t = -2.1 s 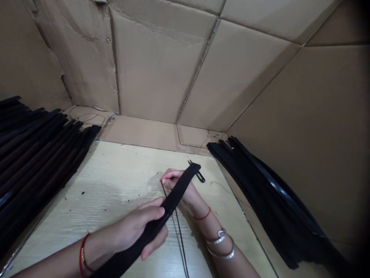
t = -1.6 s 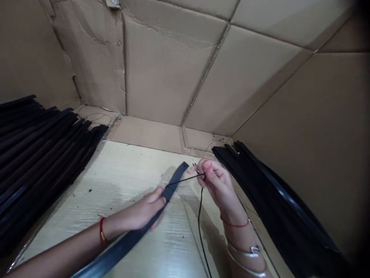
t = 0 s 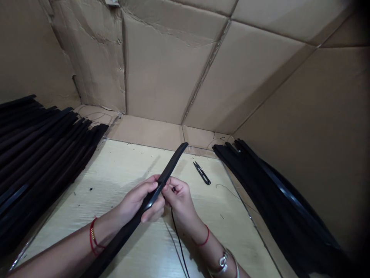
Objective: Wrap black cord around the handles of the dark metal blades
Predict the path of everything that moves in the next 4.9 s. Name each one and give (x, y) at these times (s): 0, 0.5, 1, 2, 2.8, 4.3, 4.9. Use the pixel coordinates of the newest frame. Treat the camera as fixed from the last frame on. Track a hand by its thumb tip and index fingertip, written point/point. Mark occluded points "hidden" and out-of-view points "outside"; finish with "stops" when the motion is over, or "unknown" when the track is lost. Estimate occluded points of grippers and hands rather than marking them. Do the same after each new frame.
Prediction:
curved dark metal blade: (146, 204) (153, 199) (153, 190) (153, 205) (149, 203) (154, 208) (152, 198)
black cord: (174, 222) (177, 224) (186, 226) (183, 228) (192, 243) (187, 238) (186, 236)
left hand: (161, 181)/(167, 183) (164, 183)/(170, 187) (160, 177)/(153, 191) (167, 181)/(166, 196) (156, 178)/(159, 211) (163, 191)/(163, 211) (169, 192)/(166, 196)
right hand: (160, 182)/(158, 187) (166, 184)/(160, 185) (162, 182)/(164, 191) (164, 180)/(165, 189) (168, 195)/(163, 189) (171, 190)/(165, 188) (166, 185)/(172, 195)

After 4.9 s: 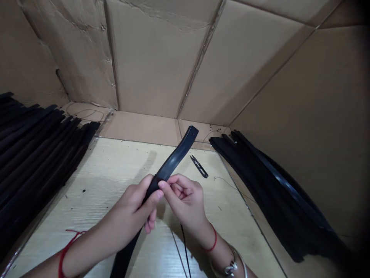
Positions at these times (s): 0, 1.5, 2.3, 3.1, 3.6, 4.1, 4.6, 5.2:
curved dark metal blade: (147, 196) (147, 211) (149, 192) (150, 193) (151, 194) (150, 195) (147, 191) (150, 196)
black cord: (183, 234) (186, 225) (183, 225) (181, 224) (180, 221) (183, 224) (189, 229) (174, 222)
left hand: (164, 189)/(162, 193) (160, 183)/(162, 208) (159, 186)/(159, 192) (160, 187)/(156, 190) (144, 192)/(153, 193) (161, 191)/(158, 179) (153, 197)/(158, 182) (157, 194)/(159, 190)
right hand: (161, 182)/(168, 192) (164, 188)/(164, 196) (165, 178)/(174, 189) (164, 177)/(174, 189) (164, 175)/(170, 189) (164, 174)/(170, 186) (165, 183)/(168, 193) (166, 178)/(170, 195)

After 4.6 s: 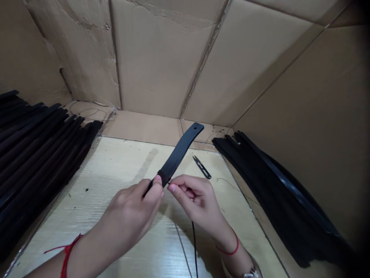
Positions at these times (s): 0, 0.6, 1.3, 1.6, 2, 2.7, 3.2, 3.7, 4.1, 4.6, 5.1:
curved dark metal blade: (150, 192) (154, 196) (151, 200) (152, 209) (154, 199) (155, 206) (154, 209) (149, 196) (155, 214) (157, 200) (154, 206)
black cord: (194, 232) (178, 224) (182, 227) (179, 228) (181, 229) (186, 228) (179, 233) (177, 230) (180, 237) (181, 228) (183, 229)
left hand: (157, 198)/(162, 183) (161, 195)/(163, 191) (159, 178)/(157, 188) (160, 181)/(163, 194) (170, 190)/(165, 202) (164, 183)/(167, 202) (161, 183)/(164, 210) (163, 186)/(158, 200) (161, 188)/(173, 206) (169, 189)/(162, 206) (164, 184)/(164, 208)
right hand: (169, 184)/(172, 195) (170, 179)/(174, 196) (170, 180)/(164, 184) (171, 186)/(158, 171) (168, 186)/(158, 183) (170, 182)/(172, 193) (170, 187)/(158, 183) (167, 181)/(158, 184) (177, 199)/(159, 185) (170, 183)/(162, 181) (170, 181)/(170, 197)

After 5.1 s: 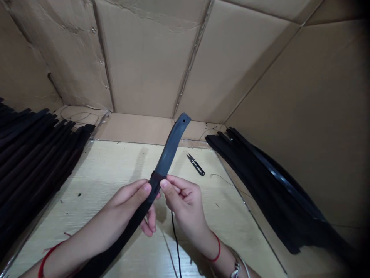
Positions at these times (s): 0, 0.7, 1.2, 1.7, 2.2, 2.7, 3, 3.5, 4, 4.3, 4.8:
black cord: (173, 225) (168, 225) (168, 227) (170, 228) (171, 229) (172, 226) (167, 225) (165, 225) (170, 228) (174, 226) (173, 228)
left hand: (155, 182)/(156, 206) (155, 193)/(154, 190) (151, 183)/(151, 196) (160, 193)/(158, 195) (154, 183)/(161, 206) (161, 196)/(165, 197) (156, 199)/(154, 185) (154, 183)/(148, 195) (163, 200)/(158, 196) (158, 190)/(162, 203) (153, 187)/(161, 200)
right hand: (160, 178)/(161, 194) (159, 178)/(154, 189) (166, 187)/(153, 186) (159, 182)/(149, 178) (162, 181)/(159, 198) (165, 182)/(152, 183) (156, 181)/(151, 189) (162, 180)/(155, 191) (161, 183)/(153, 176) (165, 182)/(157, 187) (164, 185)/(157, 188)

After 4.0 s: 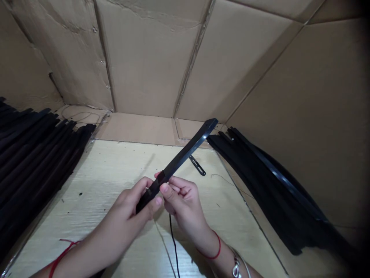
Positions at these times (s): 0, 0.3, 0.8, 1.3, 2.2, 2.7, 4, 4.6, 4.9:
curved dark metal blade: (145, 201) (147, 202) (150, 208) (147, 200) (146, 201) (149, 204) (149, 201) (151, 194) (150, 202)
left hand: (164, 200)/(159, 196) (159, 189)/(163, 203) (154, 187)/(162, 199) (158, 201)/(160, 185) (162, 194)/(159, 189) (156, 187)/(164, 200) (154, 184)/(158, 195) (161, 193)/(164, 191) (157, 185)/(164, 204)
right hand: (162, 182)/(154, 175) (166, 182)/(158, 187) (165, 185)/(158, 187) (162, 180)/(153, 182) (165, 179)/(157, 174) (166, 181)/(163, 196) (170, 182)/(158, 183) (163, 183)/(154, 176) (167, 181)/(163, 197)

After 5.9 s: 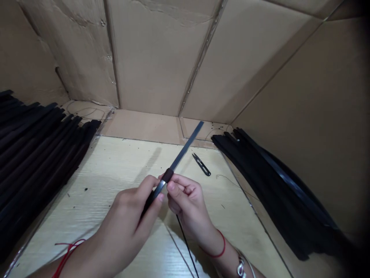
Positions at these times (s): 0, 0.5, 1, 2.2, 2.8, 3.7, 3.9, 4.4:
curved dark metal blade: (152, 198) (156, 205) (150, 195) (155, 202) (159, 202) (155, 197) (155, 197) (162, 203)
black cord: (180, 227) (181, 233) (181, 226) (182, 225) (184, 229) (186, 226) (183, 229) (187, 231)
left hand: (165, 196)/(164, 197) (161, 185)/(168, 191) (161, 183)/(157, 187) (163, 184)/(160, 197) (171, 200)/(166, 190) (163, 181)/(162, 188) (164, 187)/(163, 193) (165, 187)/(172, 196)
right hand: (167, 179)/(158, 183) (176, 189)/(160, 176) (170, 182)/(166, 191) (171, 181)/(169, 177) (177, 184)/(168, 180) (172, 179)/(167, 188) (171, 180)/(159, 177) (179, 190)/(167, 179)

